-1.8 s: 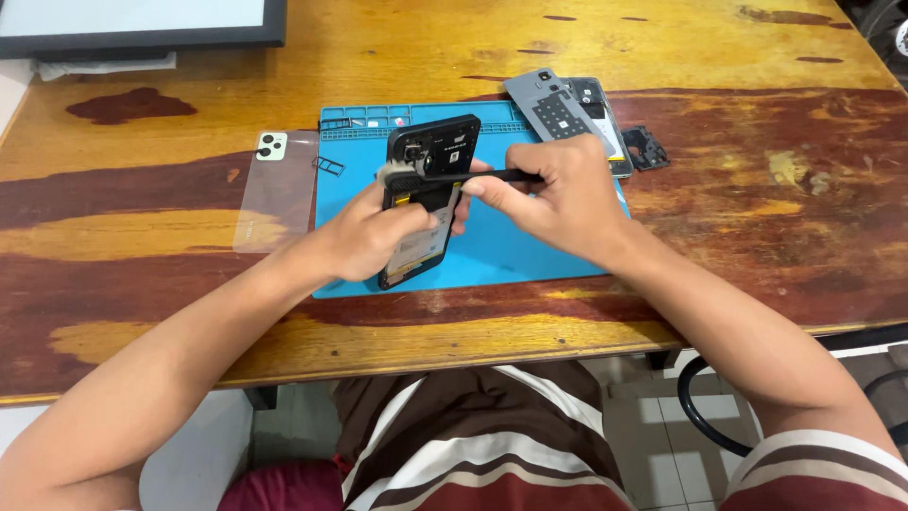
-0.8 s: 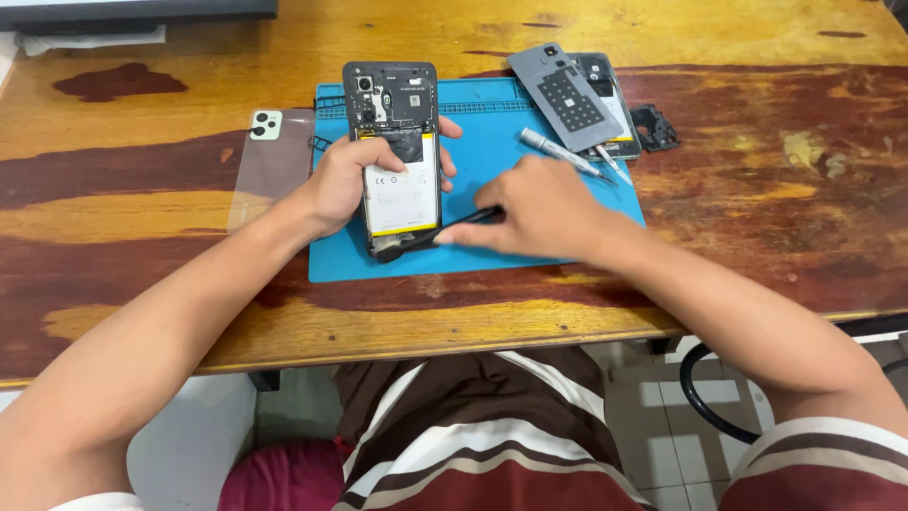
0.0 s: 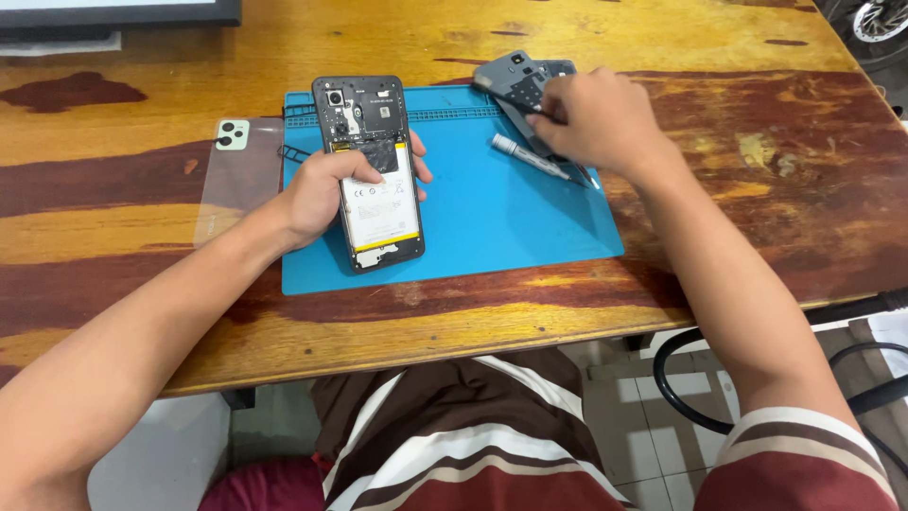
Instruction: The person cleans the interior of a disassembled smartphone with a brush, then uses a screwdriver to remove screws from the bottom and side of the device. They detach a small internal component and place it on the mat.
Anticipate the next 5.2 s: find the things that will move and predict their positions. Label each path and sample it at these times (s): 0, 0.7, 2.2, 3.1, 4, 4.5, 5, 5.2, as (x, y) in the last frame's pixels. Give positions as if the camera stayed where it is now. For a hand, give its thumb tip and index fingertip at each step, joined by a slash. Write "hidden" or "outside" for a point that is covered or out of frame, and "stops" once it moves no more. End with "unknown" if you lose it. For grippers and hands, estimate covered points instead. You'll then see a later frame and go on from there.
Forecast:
black smartphone with exposed battery: (369, 173) (375, 178) (334, 141) (335, 139) (324, 131) (338, 142) stops
black-handled cleaning brush: (528, 108) (515, 127) stops
silver precision screwdriver: (536, 160) (518, 155) (464, 203) (473, 220) (465, 276) (460, 204) stops
left hand: (372, 173)/(420, 153) (375, 174)/(426, 150) (325, 105)/(372, 103) (326, 101)/(374, 102) (310, 89)/(355, 95) (324, 103)/(381, 104) stops
right hand: (541, 125)/(555, 120) (499, 160)/(506, 140) (458, 216)/(455, 210) (471, 235)/(459, 228) (451, 308)/(426, 289) (447, 216)/(444, 203) stops

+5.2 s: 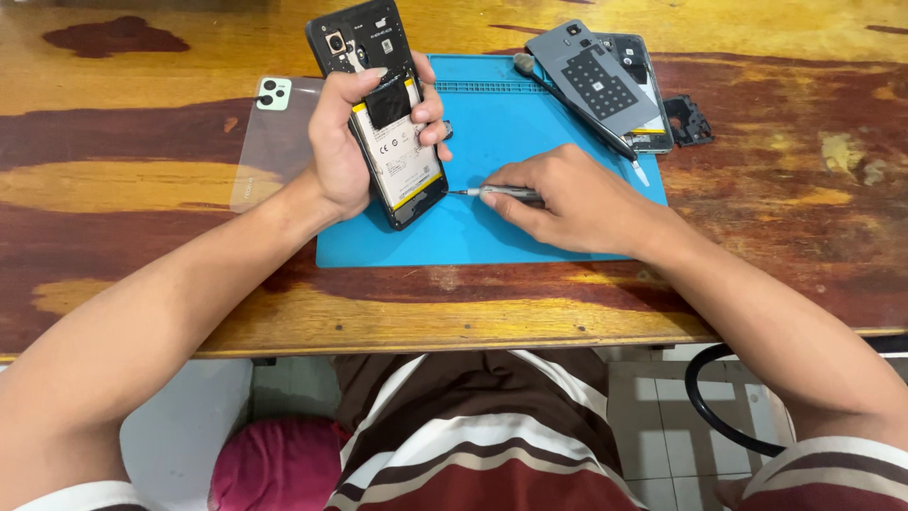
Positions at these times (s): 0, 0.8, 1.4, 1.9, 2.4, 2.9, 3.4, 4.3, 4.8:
right hand: (490, 201)/(489, 195) (483, 212)/(504, 189) (480, 183)/(514, 201) (468, 211)/(498, 195) (477, 213)/(500, 192) (476, 206)/(495, 199) (471, 207)/(495, 193) (472, 213)/(491, 183) (476, 202)/(494, 185)

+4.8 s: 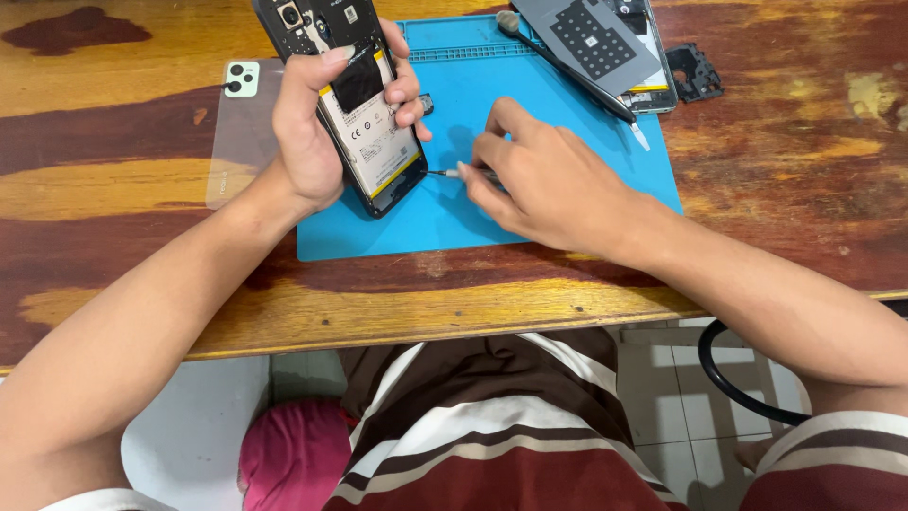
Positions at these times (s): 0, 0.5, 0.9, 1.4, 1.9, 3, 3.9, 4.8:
silver precision screwdriver: (482, 176) (483, 179) (486, 164) (484, 166) (481, 168) (484, 167) (483, 168) (462, 188)
right hand: (462, 181)/(481, 160) (481, 205)/(474, 155) (473, 181)/(473, 159) (458, 172)/(477, 165) (459, 183)/(484, 159) (471, 184)/(484, 140) (475, 192)/(489, 138) (453, 208)/(467, 186)

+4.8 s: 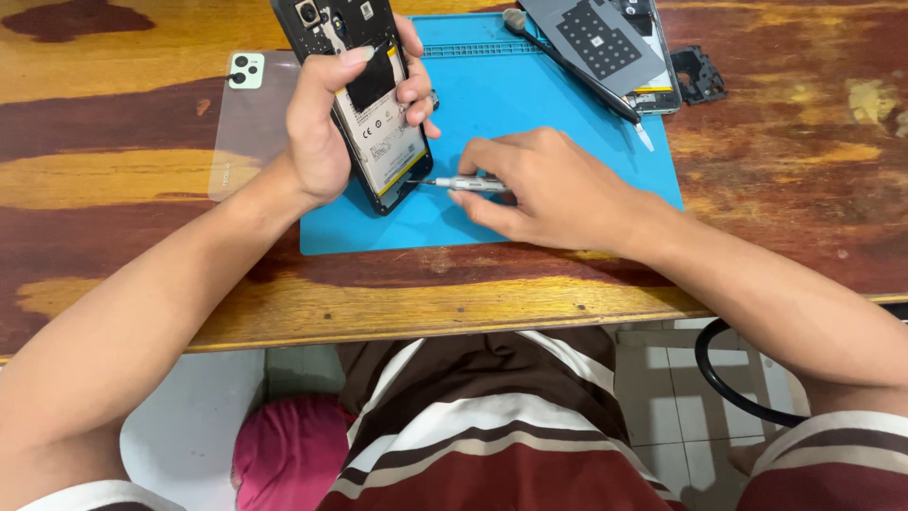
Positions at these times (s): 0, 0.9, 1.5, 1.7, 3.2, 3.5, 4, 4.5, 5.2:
silver precision screwdriver: (467, 183) (465, 185) (468, 189) (468, 189) (468, 188) (467, 189) (460, 192) (458, 196) (450, 191)
left hand: (352, 54)/(410, 58) (357, 49)/(414, 62) (363, 50)/(412, 65) (361, 46)/(412, 64) (360, 43)/(412, 65) (357, 42)/(412, 67) (360, 48)/(414, 66) (354, 44)/(411, 65) (342, 33)/(404, 62)
right hand: (458, 204)/(472, 181) (446, 202)/(465, 189) (451, 214)/(464, 174) (454, 205)/(472, 189) (456, 198)/(470, 192) (446, 201)/(465, 191) (442, 211)/(473, 191) (439, 200)/(474, 197) (438, 209)/(464, 191)

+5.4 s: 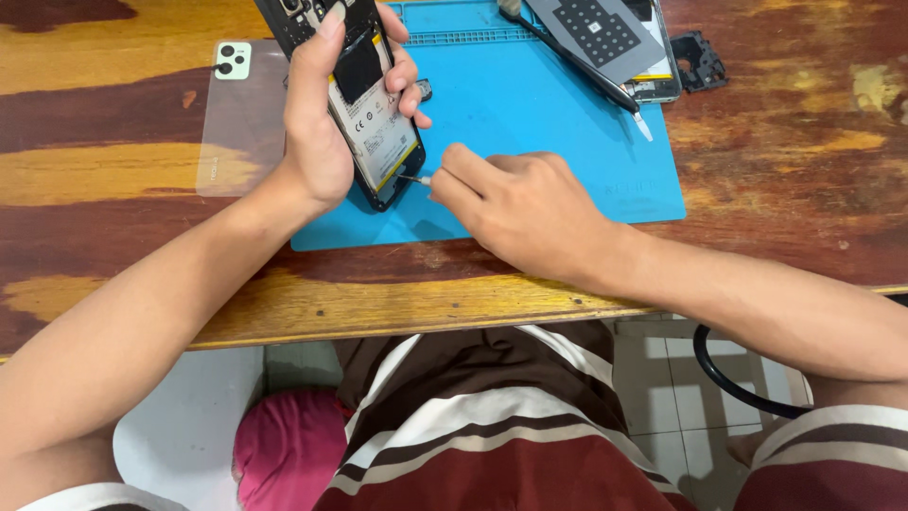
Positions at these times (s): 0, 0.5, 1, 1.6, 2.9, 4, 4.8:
silver precision screwdriver: (440, 185) (443, 177) (454, 179) (441, 181) (459, 174) (470, 171) (447, 201)
left hand: (327, 18)/(395, 49) outside/(390, 30) (353, 35)/(407, 55) (326, 15)/(397, 45) (343, 21)/(399, 47) (336, 15)/(397, 46) outside/(391, 42)
right hand: (452, 204)/(455, 187) (455, 196)/(455, 188) (437, 195)/(485, 184) (444, 203)/(464, 183) (437, 188)/(475, 160) (459, 186)/(482, 156) (437, 220)/(437, 197)

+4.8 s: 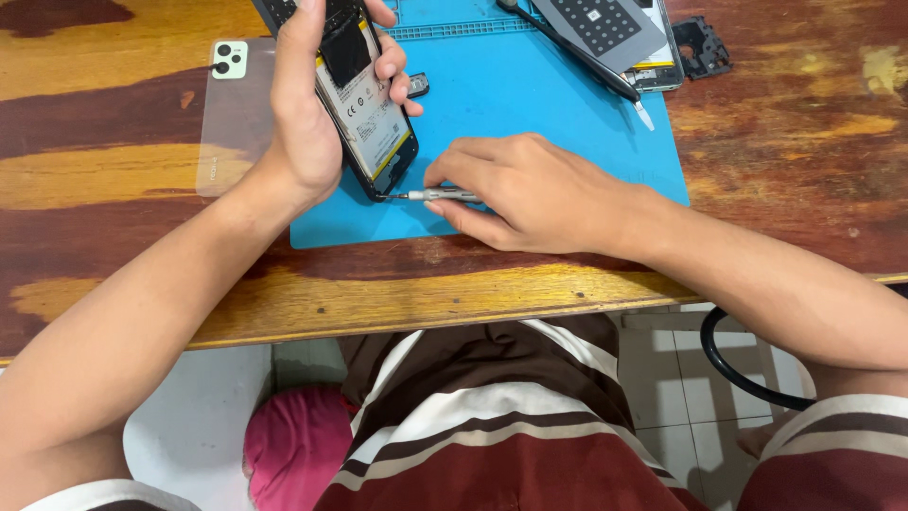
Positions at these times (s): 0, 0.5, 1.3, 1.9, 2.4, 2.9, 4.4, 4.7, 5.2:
left hand: outside/(383, 34) (308, 18)/(380, 43) (315, 19)/(385, 48) (311, 17)/(384, 45) (305, 22)/(384, 44) (304, 17)/(382, 40) (323, 21)/(389, 44) stops
right hand: (434, 213)/(434, 190) (436, 200)/(460, 204) (431, 229)/(444, 181) (431, 214)/(446, 185) (431, 213)/(449, 186) (441, 211)/(441, 185) (422, 219)/(458, 191) (438, 225)/(445, 173) (433, 216)/(441, 167)

